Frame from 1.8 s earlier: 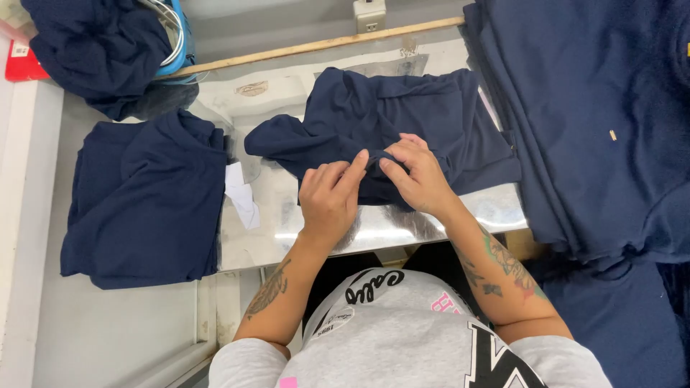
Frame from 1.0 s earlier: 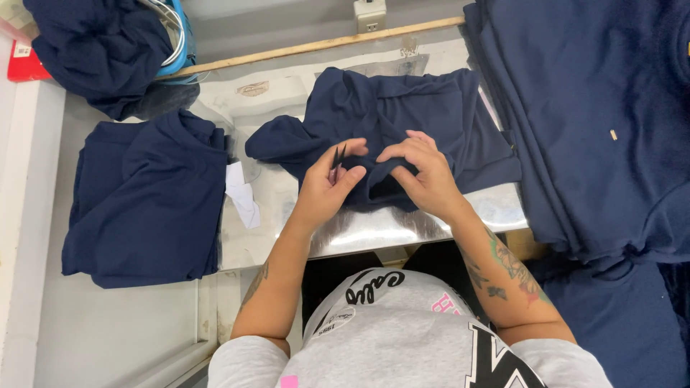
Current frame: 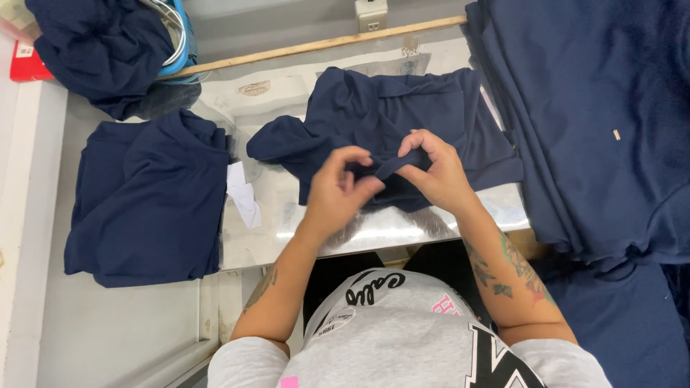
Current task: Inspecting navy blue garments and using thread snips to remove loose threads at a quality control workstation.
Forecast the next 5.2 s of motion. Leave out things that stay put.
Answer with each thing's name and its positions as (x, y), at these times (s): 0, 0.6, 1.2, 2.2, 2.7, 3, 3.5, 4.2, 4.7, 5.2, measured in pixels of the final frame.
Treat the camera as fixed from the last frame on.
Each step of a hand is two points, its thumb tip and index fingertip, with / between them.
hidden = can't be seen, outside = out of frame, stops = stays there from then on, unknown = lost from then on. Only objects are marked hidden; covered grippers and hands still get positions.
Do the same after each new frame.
small thread snips: (349, 170) (365, 208) (375, 172) hidden hidden hidden (289, 162) (306, 159) (317, 158) (315, 157)
left hand: (383, 183)/(367, 158) (388, 191)/(385, 192) (372, 171)/(379, 148) (324, 137)/(307, 109) (335, 157)/(339, 149) (307, 157)/(300, 146) (312, 158)/(313, 154) (331, 152)/(330, 141) (347, 153)/(348, 141) (345, 151)/(345, 143)
right hand: (392, 167)/(400, 154) (402, 151)/(420, 169) (394, 153)/(414, 177) (431, 148)/(438, 158) (376, 172)/(373, 153) (358, 196)/(371, 151) (402, 150)/(403, 146) (415, 125)/(417, 127) (361, 169)/(378, 149) (407, 138)/(408, 145)

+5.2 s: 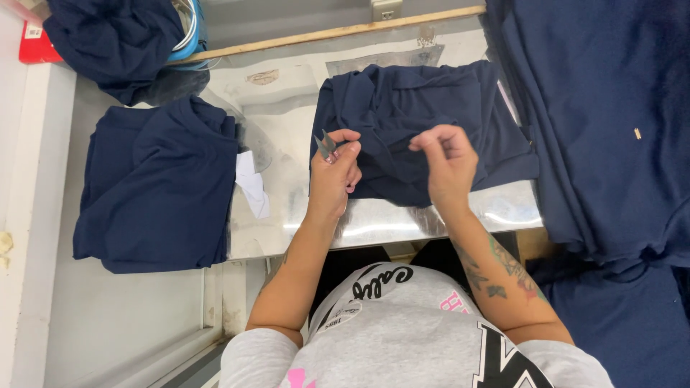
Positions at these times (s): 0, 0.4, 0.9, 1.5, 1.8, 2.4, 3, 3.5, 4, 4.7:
navy blue T-shirt: (415, 125) (404, 131) (396, 127) (396, 127) (397, 123) (397, 125) (408, 125) (393, 119) (385, 130) (385, 133)
small thread snips: (327, 149) (232, 138) (274, 137) (323, 137) (350, 143) (392, 152) (396, 143) (202, 95) (308, 143) hidden
left hand: (358, 143)/(358, 135) (261, 123)/(250, 118) (366, 140)/(365, 128) (354, 127)/(354, 128) (375, 154)/(375, 127) (388, 160)/(390, 144) (396, 152)/(395, 133) (225, 84)/(202, 76) (324, 137)/(330, 135) (352, 168)/(354, 156)
right hand: (422, 132)/(423, 138) (427, 164)/(437, 160) (485, 132)/(495, 123) (449, 153)/(452, 151) (382, 153)/(400, 130) (415, 138)/(414, 142) (408, 151)/(410, 160) (415, 186)/(415, 186) (384, 154)/(395, 156) (419, 180)/(421, 174)

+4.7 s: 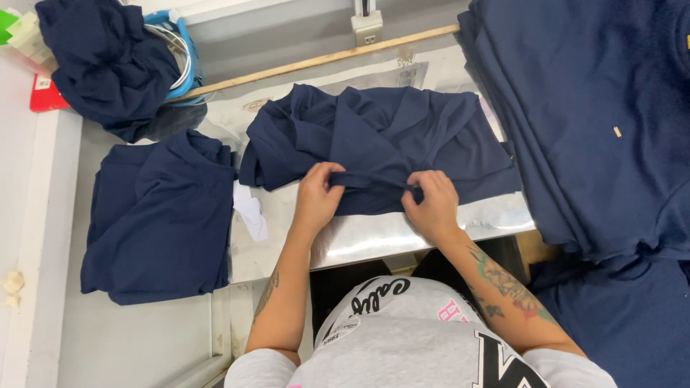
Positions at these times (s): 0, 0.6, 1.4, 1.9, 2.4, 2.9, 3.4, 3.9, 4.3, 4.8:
navy blue T-shirt: (372, 149) (372, 145) (366, 118) (353, 121) (363, 117) (366, 117) (368, 116) (369, 117) (368, 119) (374, 117)
small thread snips: hidden hidden (350, 122) (330, 122) (337, 115) (342, 114) (342, 115) (339, 115) stops
left hand: (343, 184)/(343, 172) (348, 183)/(346, 173) (368, 124)/(370, 117) (345, 122)/(342, 123) (353, 116)/(355, 116) (363, 112)/(370, 107) (364, 109)/(369, 110) (355, 109)/(362, 117) (354, 108)/(358, 123) (350, 100)/(368, 115)
right hand: (409, 191)/(410, 185) (411, 192)/(413, 186) (428, 125)/(425, 104) (408, 126)/(407, 105) (422, 135)/(413, 104) (424, 124)/(415, 102) (425, 119)/(419, 107) (422, 122)/(418, 114) (422, 123)/(418, 120) (393, 143)/(417, 120)

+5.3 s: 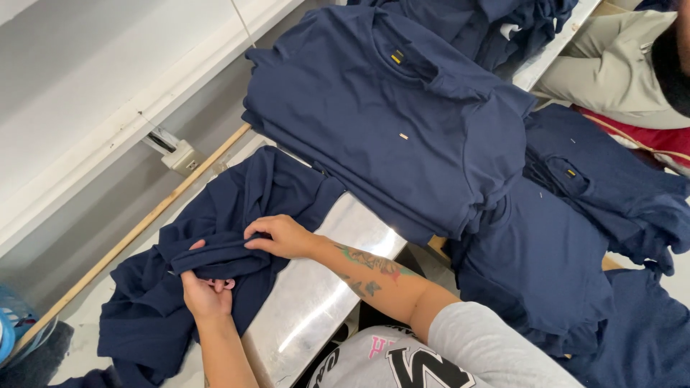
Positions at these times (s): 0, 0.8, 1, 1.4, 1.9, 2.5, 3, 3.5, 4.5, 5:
small thread snips: (175, 273) (221, 265) (260, 253) (240, 262) (234, 260) (240, 256) (220, 262) (238, 276) (248, 264) (234, 264)
left hand: (187, 256)/(204, 243) (235, 253)/(211, 248) (275, 245)/(256, 238) (256, 246)/(255, 251) (253, 244)/(250, 255) (260, 242)/(253, 248) (232, 245)/(193, 239) (254, 261)/(227, 248) (258, 253)/(249, 250) (251, 256)/(234, 255)
right hand: (247, 246)/(243, 239) (256, 226)/(252, 228) (256, 229)/(248, 224) (259, 237)/(259, 233) (256, 240)/(256, 236) (263, 226)/(259, 227) (263, 220)/(263, 222) (261, 224)/(263, 222) (261, 238)/(257, 225) (263, 227)/(260, 212)

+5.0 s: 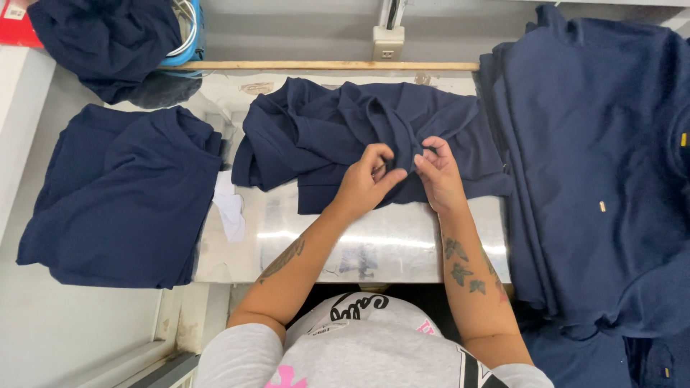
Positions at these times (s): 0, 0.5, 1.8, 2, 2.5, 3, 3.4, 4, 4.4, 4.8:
navy blue T-shirt: (364, 140) (363, 140) (362, 141) (363, 141) (360, 143) (360, 143) (361, 144) (364, 148) (354, 145) (335, 150)
small thread snips: (383, 165) (399, 167) (399, 167) (396, 170) (398, 174) (395, 171) (398, 172) (329, 144) (357, 160) (386, 177)
left hand: (402, 173)/(388, 158) (396, 172)/(404, 152) (396, 173)/(403, 154) (395, 175)/(403, 156) (396, 177)/(405, 162) (393, 175)/(402, 161) (394, 177)/(404, 164) (355, 148)/(353, 142) (323, 133)/(319, 123) (403, 183)/(405, 178)
right hand: (416, 158)/(425, 145) (420, 156)/(428, 145) (415, 162)/(424, 148) (416, 161)/(426, 150) (417, 163)/(426, 154) (417, 163)/(426, 154) (416, 164)/(427, 155) (422, 163)/(426, 155) (457, 168)/(467, 164) (387, 210)/(393, 205)

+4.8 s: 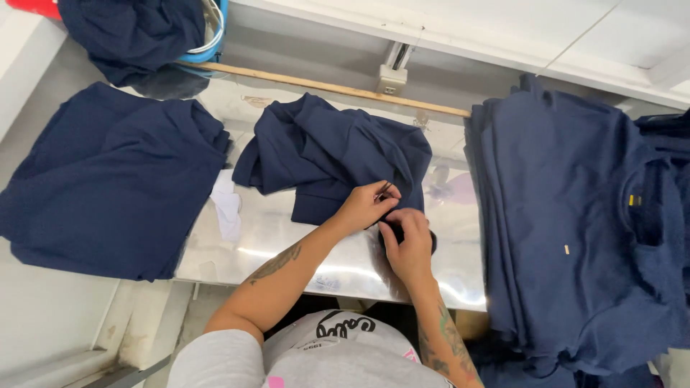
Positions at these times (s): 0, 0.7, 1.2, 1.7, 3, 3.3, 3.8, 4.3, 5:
navy blue T-shirt: (340, 160) (343, 164) (339, 161) (349, 166) (336, 161) (337, 163) (335, 164) (359, 179) (431, 203)
small thread snips: (383, 192) (391, 165) (365, 150) (392, 214) (390, 226) (381, 224) (366, 177) hidden hidden
left hand: (398, 200)/(400, 195) (415, 172)/(418, 164) (388, 155)/(395, 148) (415, 223)/(411, 199) (400, 231)/(396, 222) (399, 225)/(397, 220) (396, 178)/(379, 191) (416, 257)/(449, 225) (307, 91)/(312, 65)
right hand: (382, 222)/(388, 217) (400, 244)/(425, 224) (393, 246)/(408, 231) (467, 226)/(447, 205) (407, 226)/(415, 206) (410, 218)/(405, 203) (415, 239)/(408, 217) (501, 293)/(508, 314) (568, 191)/(545, 174)

